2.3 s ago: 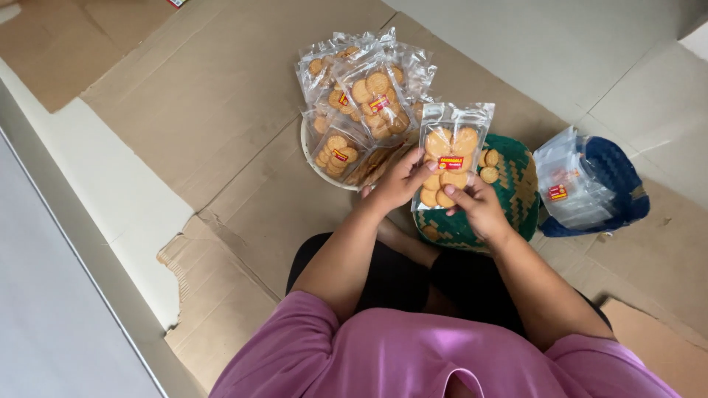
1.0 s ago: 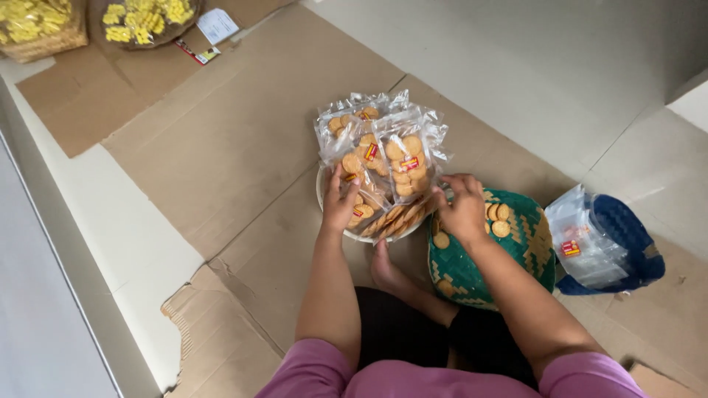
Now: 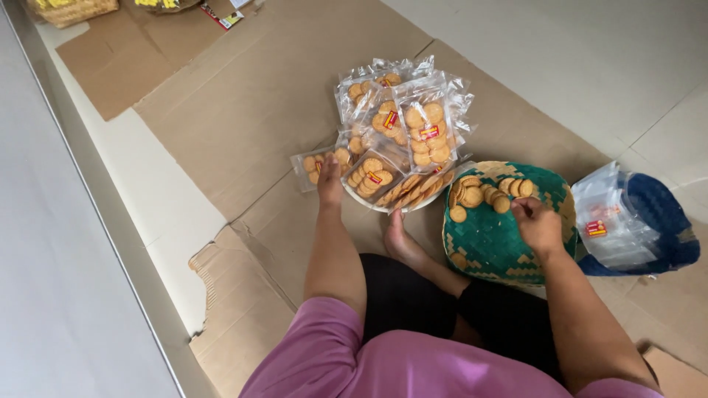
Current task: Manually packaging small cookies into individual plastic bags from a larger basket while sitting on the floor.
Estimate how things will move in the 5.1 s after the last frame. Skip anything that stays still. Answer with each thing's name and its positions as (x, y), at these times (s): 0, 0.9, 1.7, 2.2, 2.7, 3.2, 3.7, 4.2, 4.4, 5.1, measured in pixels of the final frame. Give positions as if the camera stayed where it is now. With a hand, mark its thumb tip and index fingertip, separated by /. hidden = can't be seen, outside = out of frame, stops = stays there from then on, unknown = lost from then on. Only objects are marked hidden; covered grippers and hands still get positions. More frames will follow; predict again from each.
filled clear cookie bag with red label: (319, 167) (306, 177) (331, 192) (329, 195) (325, 199) (340, 208) (317, 197) (516, 87) (530, 121) (520, 144)
clear zip bag with red label: (606, 224) (606, 224) (606, 224) (606, 224) (606, 224) (606, 224) (620, 216) (615, 218) (621, 227) (596, 155)
left hand: (335, 160)/(331, 158) (301, 191)/(308, 189) (314, 192)/(317, 190) (323, 205)/(313, 198) (313, 210)/(304, 206) (342, 220)/(308, 199) (311, 209)/(302, 198) (481, 98)/(493, 65) (501, 118)/(523, 101) (501, 133)/(504, 133)
right hand: (511, 208)/(513, 207) (510, 210)/(512, 212) (498, 222)/(499, 225) (608, 193)/(618, 181) (585, 231)/(617, 221) (606, 240)/(625, 223) (615, 237)/(633, 233) (613, 229)/(625, 233) (647, 226)/(651, 224) (589, 177)/(589, 162)

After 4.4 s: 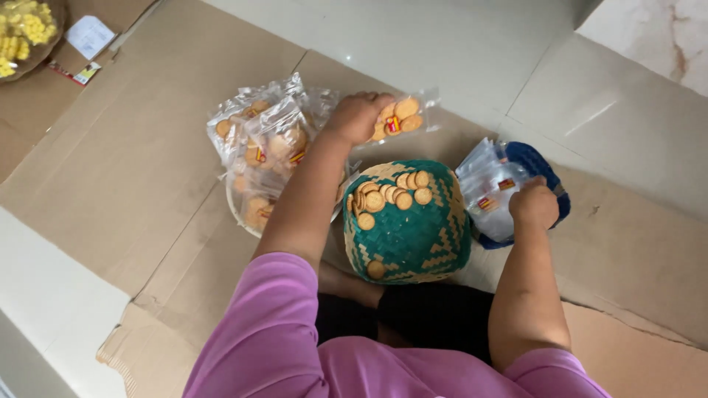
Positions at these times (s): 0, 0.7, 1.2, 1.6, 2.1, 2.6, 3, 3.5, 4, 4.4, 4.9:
filled clear cookie bag with red label: (398, 119) (394, 145) (373, 168) stops
clear zip bag with red label: (498, 205) (445, 152) (375, 303) (357, 257) (346, 268) (332, 281) (331, 288) (350, 271) (361, 298) (334, 248) (312, 237)
left hand: (372, 121)/(387, 101) (371, 139)/(380, 135) (370, 246)/(401, 259) (342, 224)/(377, 214) (303, 209)/(355, 207) (313, 217)/(364, 207) (335, 229)/(368, 221) (361, 272)/(384, 243) (397, 287)/(408, 259) (347, 225)/(362, 215) (295, 207)/(325, 187)
right hand: (527, 193)/(531, 190) (459, 165)/(456, 150) (375, 257)/(362, 248) (373, 237)/(393, 190) (374, 229)/(380, 210) (355, 246)/(372, 214) (350, 250)/(356, 232) (394, 255)/(401, 251) (401, 282)/(406, 278) (394, 191)/(392, 185) (373, 218)/(369, 202)

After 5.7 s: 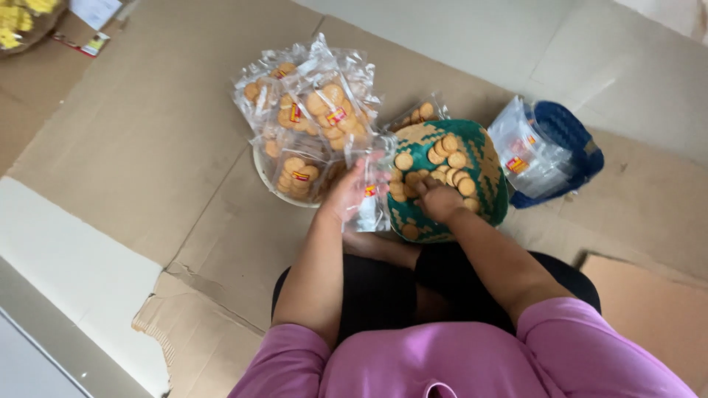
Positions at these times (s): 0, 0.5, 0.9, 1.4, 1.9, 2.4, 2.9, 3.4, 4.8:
clear zip bag with red label: (368, 187) (375, 191) (378, 203) (384, 207) (386, 215) (401, 163) (403, 164) (396, 159) (383, 152)
small round golden cookie: hidden hidden (425, 165) (426, 163) (400, 201) (401, 164) (397, 166) (379, 155) (366, 152)
left hand: (358, 157)/(379, 151) (369, 161)/(385, 158) (383, 176)/(397, 177) (392, 184)/(403, 184) (389, 178)/(411, 185) (377, 179)/(381, 158) (383, 182)/(382, 166) (384, 174)/(376, 165) (372, 166)/(365, 163)
right hand: (417, 203)/(420, 187) (427, 200)/(422, 184) (423, 175)/(433, 162) (422, 168)/(434, 152) (412, 205)/(411, 196) (431, 165)/(436, 167) (430, 172)/(436, 166) (440, 157)/(438, 161) (450, 136)/(462, 132)

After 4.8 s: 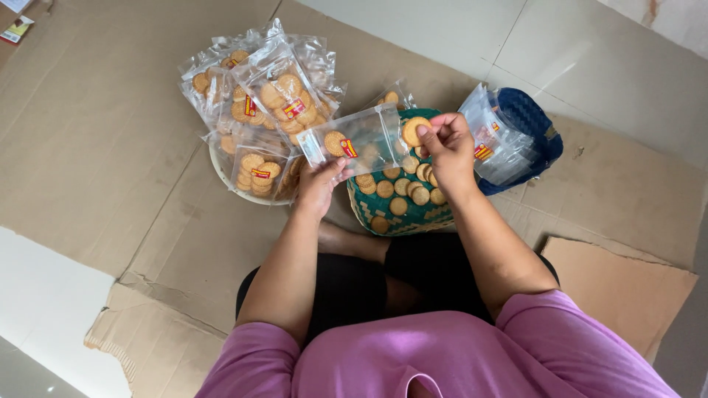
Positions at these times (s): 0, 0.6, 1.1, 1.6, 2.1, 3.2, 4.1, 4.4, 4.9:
clear zip bag with red label: (353, 144) (353, 144) (356, 147) (357, 149) (370, 158) (367, 169) (365, 180) stops
small round golden cookie: (336, 144) (337, 143) (340, 145) (341, 144) (355, 152) (344, 161) (342, 168) (342, 171) (336, 174)
small round golden cookie: (416, 130) (417, 132) (386, 142) (385, 147) (372, 164) (361, 176) (346, 189) (341, 195) (340, 196)
left hand: (343, 159)/(336, 155) (343, 162)/(335, 157) (347, 162)/(339, 154) (345, 161)/(340, 158) (348, 166)/(347, 162) (354, 167)/(350, 161) (355, 171)/(357, 163) (355, 175)/(358, 164) (355, 181)/(355, 172)
right hand: (420, 127)/(432, 122) (420, 128)/(432, 123) (396, 144)/(397, 138) (392, 156)/(403, 141) (390, 168)/(385, 156) (375, 177)/(372, 164) (368, 193)/(361, 181) (376, 205)/(366, 194) (369, 200)/(360, 184)

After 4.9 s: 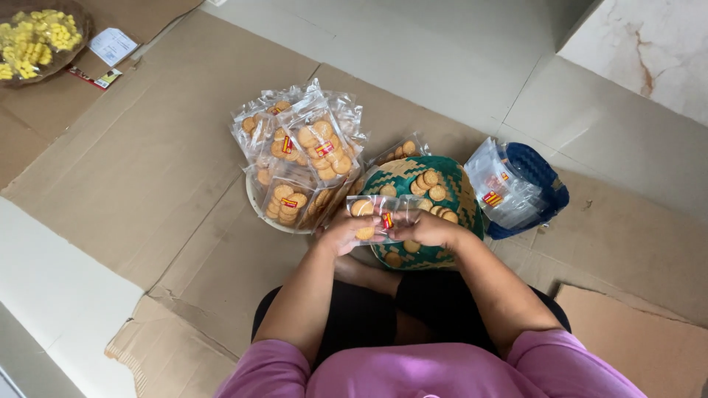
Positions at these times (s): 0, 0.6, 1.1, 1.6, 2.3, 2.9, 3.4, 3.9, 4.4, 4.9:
clear zip bag with red label: (386, 220) (372, 202) (375, 202) (379, 202) (377, 202) (375, 192) stops
small round golden cookie: (362, 209) (342, 201) (345, 206) (348, 199) (347, 200) (341, 196) (344, 198) stops
small round golden cookie: (364, 230) (346, 221) (350, 224) (350, 218) stops
small round golden cookie: hidden hidden hidden hidden hidden hidden hidden (453, 171) (434, 179) (433, 180)
left hand: (379, 217)/(379, 208) (352, 202)/(355, 193) (357, 206)/(358, 201) (356, 204)/(361, 193) (358, 204)/(360, 188) (354, 196)/(353, 192) (357, 198)/(355, 192) (355, 195)/(359, 186) (355, 196)/(359, 194) (354, 194)/(358, 197)
right hand: (391, 235)/(383, 220) (406, 230)/(400, 208) (413, 221)/(412, 203) (408, 230)/(406, 211) (413, 220)/(406, 196) (415, 214)/(416, 214) (416, 233)/(420, 234) (460, 172)/(464, 165) (441, 178)/(448, 173) (438, 181)/(448, 176)

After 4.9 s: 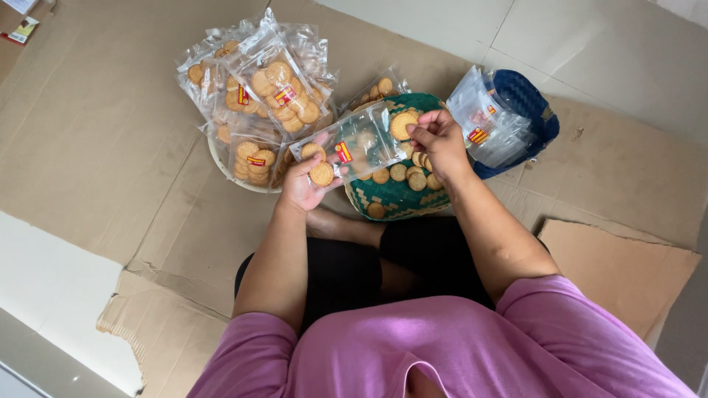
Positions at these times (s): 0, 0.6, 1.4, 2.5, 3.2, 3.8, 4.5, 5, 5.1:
clear zip bag with red label: (346, 148) (355, 147) (364, 161) (352, 146) (352, 143) (347, 145) (351, 148) stops
small round golden cookie: (312, 153) (320, 153) (332, 162) (313, 153) stops
small round golden cookie: (321, 174) (333, 173) (343, 182) (327, 174) (325, 173) (322, 173) (325, 176) stops
small round golden cookie: (404, 126) (377, 144) (359, 162) (330, 146) (329, 145) (326, 146) (329, 150) stops
left hand: (318, 150)/(323, 152) (333, 154)/(334, 149) (350, 169)/(351, 155) (323, 147)/(334, 153) (318, 147)/(332, 152) (315, 148)/(329, 154) (319, 150)/(333, 155) stops
right hand: (409, 127)/(420, 120) (381, 161)/(385, 129) (370, 177)/(373, 155) (422, 118)/(416, 117) (384, 182)/(384, 169) (426, 110)/(428, 105) (414, 117)/(426, 105) stops

